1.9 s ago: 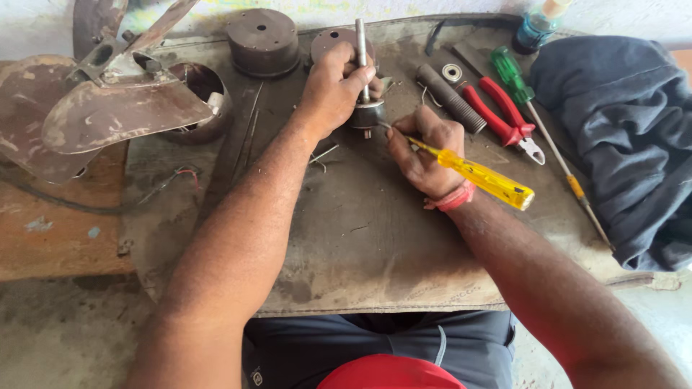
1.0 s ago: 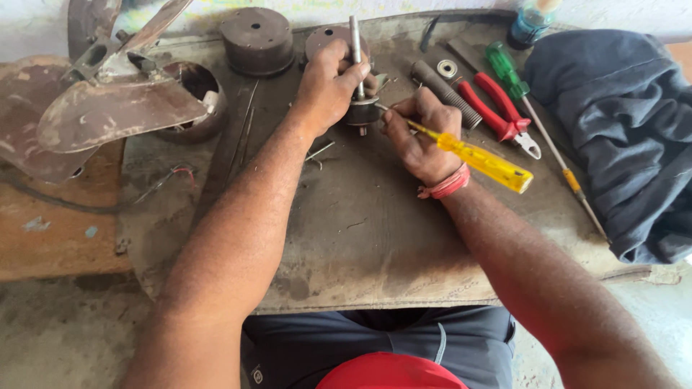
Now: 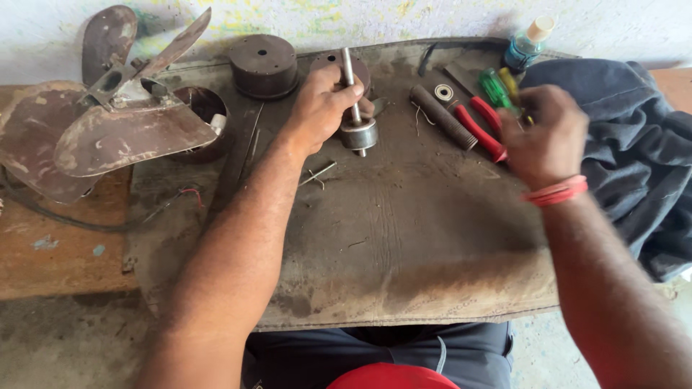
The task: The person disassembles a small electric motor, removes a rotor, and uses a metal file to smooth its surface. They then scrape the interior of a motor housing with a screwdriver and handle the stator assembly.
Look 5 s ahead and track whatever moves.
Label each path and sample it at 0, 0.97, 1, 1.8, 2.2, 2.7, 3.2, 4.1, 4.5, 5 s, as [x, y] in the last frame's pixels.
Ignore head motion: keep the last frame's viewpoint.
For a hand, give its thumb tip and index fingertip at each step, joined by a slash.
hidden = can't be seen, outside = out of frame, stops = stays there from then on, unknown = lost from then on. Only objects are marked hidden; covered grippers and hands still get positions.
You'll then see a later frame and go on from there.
metal rotor with shaft: [357, 123] [343, 127] [343, 127] [340, 123] stops
small green sandpaper strip: [378, 106] hidden hidden [348, 125] [348, 126] [345, 116] [343, 125] [346, 113] [346, 114] [343, 104]
left hand: [361, 84]/[363, 86] [354, 79]/[350, 90] [355, 80]/[350, 90] [340, 64]/[346, 67] [341, 64]/[346, 65] [337, 66]/[336, 55] [334, 70]/[337, 62] [338, 72]/[337, 58] stops
right hand: [503, 113]/[520, 103] [373, 122]/[375, 105] [373, 121]/[376, 105] [359, 135]/[351, 121] [353, 134]/[348, 119] [353, 121]/[355, 121] [351, 131]/[352, 115] [351, 119]/[357, 110] [347, 119]/[358, 114] [343, 112]/[350, 102]

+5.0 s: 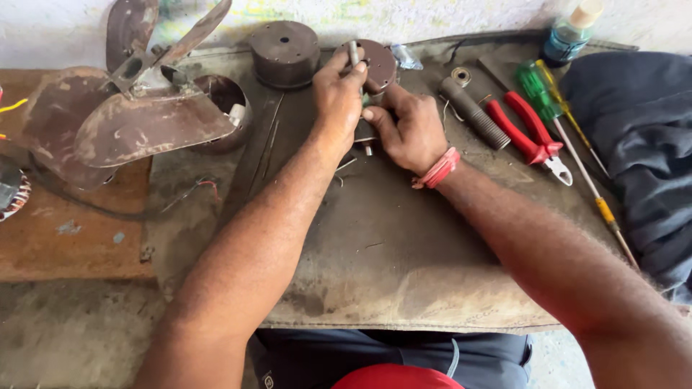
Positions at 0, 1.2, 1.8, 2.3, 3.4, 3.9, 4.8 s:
metal rotor with shaft: [363, 118] [369, 114] [370, 125] [369, 126] [369, 124] [389, 104] [359, 81]
small green sandpaper strip: [368, 103] [377, 103] [415, 101] [379, 130] [381, 125] [392, 108] [395, 88]
left hand: [364, 67]/[365, 49] [372, 63]/[372, 43] [366, 55]/[378, 71] [369, 59]/[379, 74] [363, 61]/[371, 72] [411, 147]/[387, 120] [377, 101]/[358, 59]
right hand: [367, 110]/[376, 99] [373, 118]/[381, 113] [423, 105]/[425, 94] [380, 144]/[382, 122] [380, 138]/[383, 124] [395, 122]/[399, 124] [457, 69]/[471, 66]

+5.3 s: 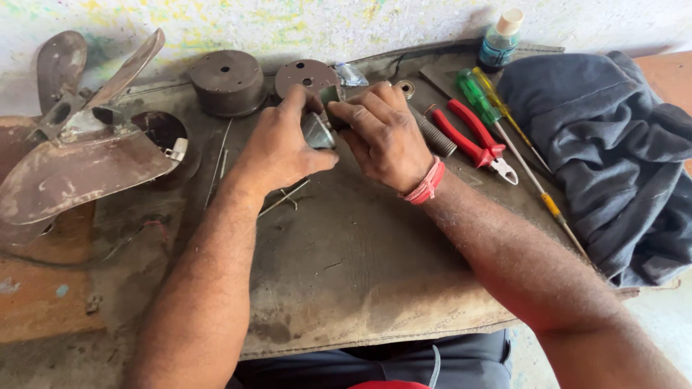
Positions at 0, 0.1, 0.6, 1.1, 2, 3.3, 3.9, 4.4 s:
metal rotor with shaft: [321, 129] [320, 126] [319, 131] [333, 146] [326, 122] [324, 148] [328, 147] [330, 146]
small green sandpaper strip: [331, 97] [336, 98] hidden hidden hidden [379, 128] stops
dark blue-grey cloth: [600, 153] [600, 153] [600, 153] [600, 153] [600, 153] [625, 157] [654, 156] [680, 152]
left hand: [331, 154]/[314, 108] [332, 155]/[314, 111] [322, 154]/[321, 109] [334, 171]/[332, 118] [343, 119]/[325, 108] [322, 172]/[305, 127] stops
right hand: [343, 134]/[331, 103] [342, 134]/[331, 102] [349, 140]/[339, 117] [347, 166]/[345, 168] [335, 151]/[344, 130] [515, 140]/[532, 131] [542, 162]/[551, 144] [605, 155]/[645, 109]

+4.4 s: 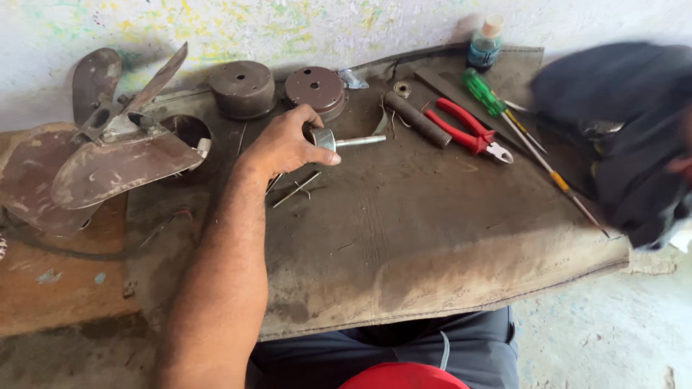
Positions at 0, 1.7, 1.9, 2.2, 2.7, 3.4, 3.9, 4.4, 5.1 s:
metal rotor with shaft: [333, 142] [330, 146] [329, 145] [331, 142] [338, 144] [315, 110] [316, 109] [303, 96] [319, 94]
dark blue-grey cloth: [633, 124] [634, 99] stops
long flat metal file: [494, 125] hidden [660, 116] [500, 228] [422, 248] [400, 202] [362, 138] [355, 142] [367, 148]
left hand: [330, 165]/[314, 127] [330, 177]/[320, 129] [327, 173]/[316, 127] [328, 171]/[313, 129] [335, 169]/[325, 127] [321, 112]/[317, 103] [318, 107]/[320, 94] [309, 103]/[300, 79] [337, 120]/[302, 81]

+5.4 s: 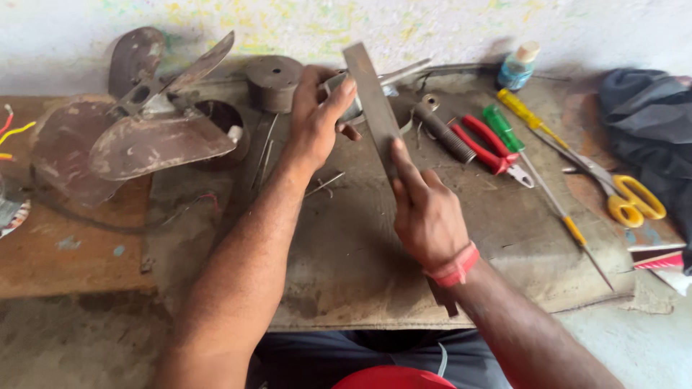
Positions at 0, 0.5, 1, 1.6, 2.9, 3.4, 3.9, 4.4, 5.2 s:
metal rotor with shaft: [350, 95] [346, 90] [365, 94] [360, 92] [367, 104] [362, 107] [369, 101] [377, 106] [379, 107]
long flat metal file: [400, 179] [404, 198] [448, 137] [423, 197] [401, 152] [400, 156] [404, 138] [416, 154] [434, 198]
left hand: [349, 86]/[340, 77] [359, 108]/[335, 74] [373, 112]/[351, 79] [338, 74]/[345, 82] [352, 86]/[359, 98] [345, 81]/[359, 103] [373, 114]/[359, 85] [387, 123]/[366, 90] [374, 106]/[380, 104]
right hand: [396, 172]/[393, 130] [396, 181]/[391, 140] [452, 138]/[450, 100] [431, 200]/[428, 168] [403, 144]/[397, 110] [401, 154]/[394, 115] [408, 138]/[400, 102] [414, 134]/[404, 104] [440, 193]/[439, 160]

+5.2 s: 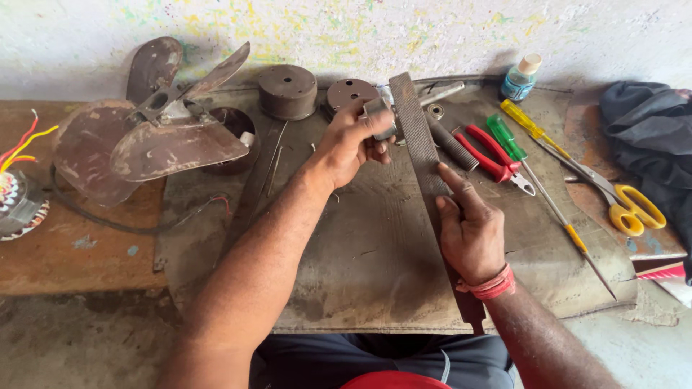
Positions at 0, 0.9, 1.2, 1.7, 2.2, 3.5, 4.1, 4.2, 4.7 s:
metal rotor with shaft: [387, 115] [386, 127] [385, 117] [378, 115] [378, 115] [379, 112] [371, 113] [374, 114] [380, 120]
long flat metal file: [439, 203] [430, 208] [422, 179] [428, 149] [447, 203] [415, 168] [424, 212] [419, 188] [469, 162]
left hand: [383, 113]/[388, 112] [378, 108]/[385, 120] [390, 129]/[382, 103] [386, 124]/[376, 102] [373, 111]/[374, 110] [383, 130]/[374, 102] [352, 88]/[369, 115] [364, 96]/[376, 123] [374, 121]/[375, 110]
right hand: [444, 198]/[444, 166] [422, 190]/[420, 152] [421, 170]/[419, 134] [436, 122]/[434, 96] [457, 198]/[455, 166] [420, 165]/[412, 128] [422, 204]/[412, 162] [420, 184]/[413, 144] [480, 168]/[484, 130]

